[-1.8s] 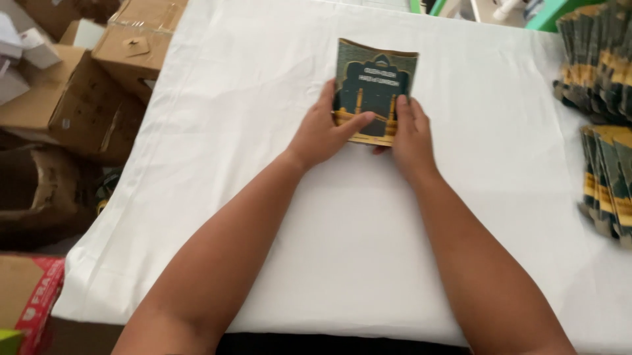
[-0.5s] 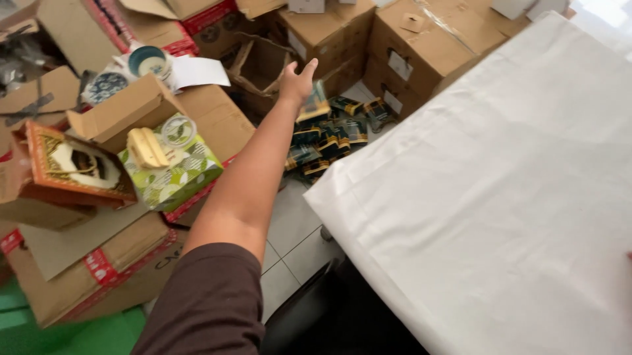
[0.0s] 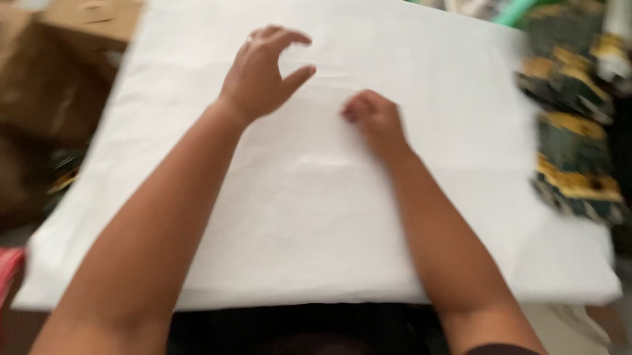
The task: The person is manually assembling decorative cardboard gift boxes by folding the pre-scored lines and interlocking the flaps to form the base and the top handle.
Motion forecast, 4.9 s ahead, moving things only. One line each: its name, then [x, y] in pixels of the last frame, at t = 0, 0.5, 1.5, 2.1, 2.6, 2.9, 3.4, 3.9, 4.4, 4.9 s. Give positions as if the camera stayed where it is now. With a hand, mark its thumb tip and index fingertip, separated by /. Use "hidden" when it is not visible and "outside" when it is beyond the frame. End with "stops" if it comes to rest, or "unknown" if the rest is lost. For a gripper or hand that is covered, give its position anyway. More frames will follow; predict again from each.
green and gold cardboard gift box: [579, 164] [592, 145] [414, 9] [338, 59] [367, 26] [354, 15] [348, 19] [367, 22] [398, 16] [386, 23]
left hand: [312, 68]/[308, 42] [345, 91]/[341, 72] [286, 29]/[304, 49] [304, 44]/[308, 56] [275, 22]/[281, 55] [294, 26]/[308, 29] [301, 21]/[310, 26] [326, 50]/[318, 32] [348, 106]/[326, 1] [345, 105]/[323, 0]
right hand: [353, 103]/[347, 112] [549, 118]/[577, 104] [425, 3]/outside [382, 42]/[366, 42] [349, 64]/[372, 54] [364, 49]/[358, 47] [367, 48]/[358, 47] [360, 63]/[354, 45] [344, 96]/[333, 5] [357, 101]/[345, 27]

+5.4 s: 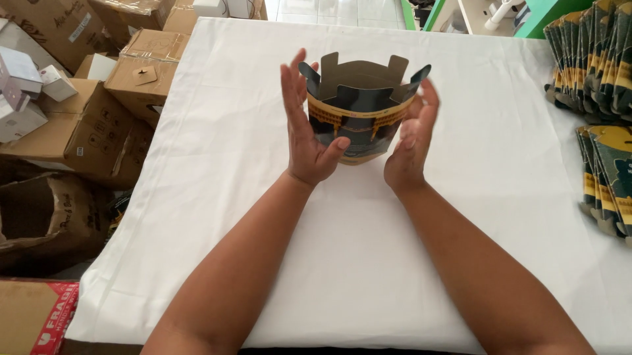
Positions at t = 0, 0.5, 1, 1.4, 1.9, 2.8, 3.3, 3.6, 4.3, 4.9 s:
green and gold cardboard gift box: [359, 112] [360, 113] [360, 115] [364, 115] [372, 104] stops
left hand: [342, 139]/[283, 66] [348, 118]/[347, 90] [341, 113]/[349, 100] [332, 104]/[340, 81] [361, 121]/[373, 97] [368, 135]/[363, 107] [369, 133]/[369, 106] [367, 133]/[369, 109] [325, 106]/[330, 77] [376, 146]/[378, 116]
right hand: [411, 136]/[424, 79] [377, 119]/[379, 93] [378, 115]/[377, 98] [390, 135]/[399, 103] [366, 164]/[381, 103] [379, 128]/[381, 103] [379, 126]/[373, 105] [380, 129]/[383, 113] [414, 102]/[405, 80] [396, 125]/[384, 114]

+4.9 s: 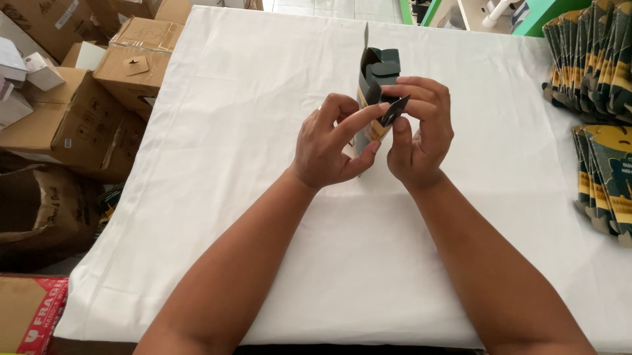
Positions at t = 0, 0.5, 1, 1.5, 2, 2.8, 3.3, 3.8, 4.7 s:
left hand: [378, 141]/[382, 110] [371, 139]/[373, 108] [371, 138]/[382, 122] [371, 135]/[370, 119] [367, 124]/[344, 107] [364, 123]/[352, 103] [352, 122]/[351, 89] [360, 114]/[328, 90] [342, 112]/[327, 85]
right hand: [401, 120]/[388, 108] [398, 115]/[411, 107] [398, 114]/[397, 108] [380, 120]/[375, 114] [381, 151]/[368, 117] [376, 114]/[379, 86] [373, 122]/[387, 86] [381, 105]/[416, 77] [415, 90]/[429, 74]

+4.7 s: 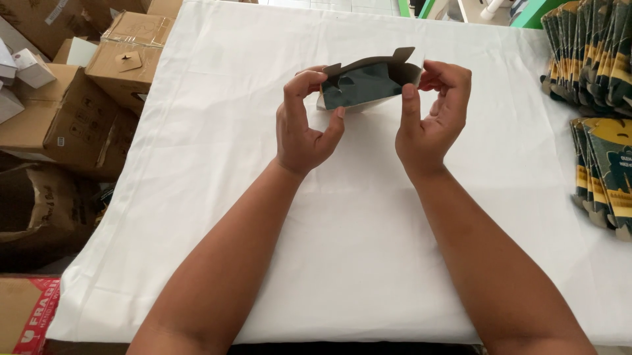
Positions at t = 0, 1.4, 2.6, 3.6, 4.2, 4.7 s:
green and gold cardboard gift box: [366, 85] [344, 97] [363, 97] [360, 98] [362, 90] [375, 90]
left hand: [337, 107]/[321, 79] [354, 122]/[320, 52] [368, 117]/[357, 75] [362, 95]/[361, 89] [372, 105]/[376, 77] [381, 118]/[383, 117]
right hand: [411, 84]/[425, 67] [365, 128]/[361, 76] [413, 73]/[395, 67] [391, 88]/[405, 58] [380, 88]/[406, 79] [405, 76]/[408, 62]

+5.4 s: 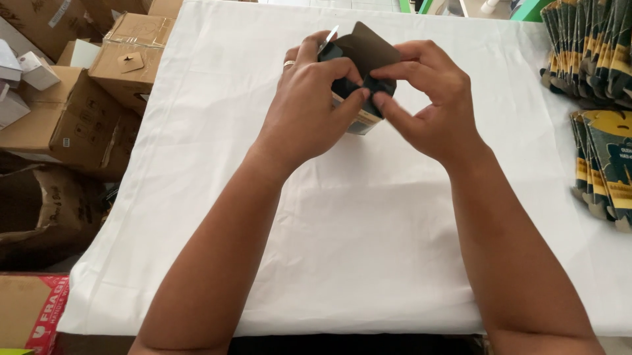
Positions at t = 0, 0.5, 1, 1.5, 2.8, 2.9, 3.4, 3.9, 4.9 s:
green and gold cardboard gift box: [361, 81] [361, 79] [353, 90] [364, 95] [364, 95] [362, 95] [344, 95] [347, 98] [369, 113]
left hand: [363, 94]/[360, 97] [370, 73]/[363, 15] [321, 88]/[306, 56] [345, 105]/[349, 84] [353, 116]/[358, 90] [356, 114]/[355, 90] [314, 88]/[323, 73] [319, 80]/[306, 57] [377, 155]/[373, 110]
right hand: [377, 89]/[375, 74] [378, 86]/[388, 49] [378, 96]/[381, 62] [373, 87]/[367, 91] [375, 102]/[382, 115] [371, 103]/[377, 117] [384, 80]/[382, 70] [386, 80]/[367, 82] [398, 72]/[396, 74]

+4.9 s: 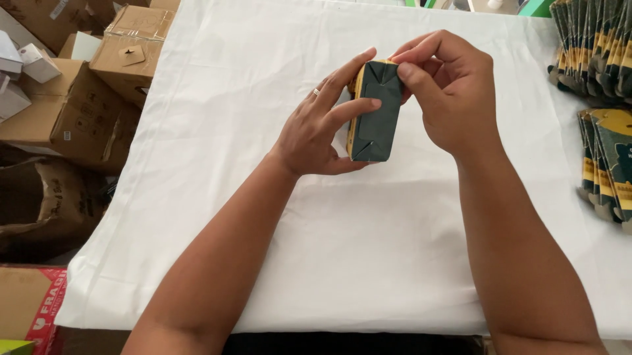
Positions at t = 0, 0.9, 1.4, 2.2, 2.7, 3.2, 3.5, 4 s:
green and gold cardboard gift box: [373, 108] [364, 92] [371, 99] [355, 72] [359, 81] [360, 89] [352, 85] [351, 48]
left hand: [381, 152]/[377, 105] [377, 132]/[351, 91] [377, 134]/[362, 102] [365, 97]/[300, 32] [354, 90]/[335, 62] [341, 104]/[337, 71] [352, 96]/[344, 75] [311, 70]/[293, 42]
right hand: [405, 66]/[403, 68] [381, 89]/[396, 64] [390, 75]/[394, 72] [379, 97]/[381, 40] [371, 97]/[384, 53] [373, 110]/[378, 51] [361, 96]/[357, 57] [347, 108]/[331, 120]

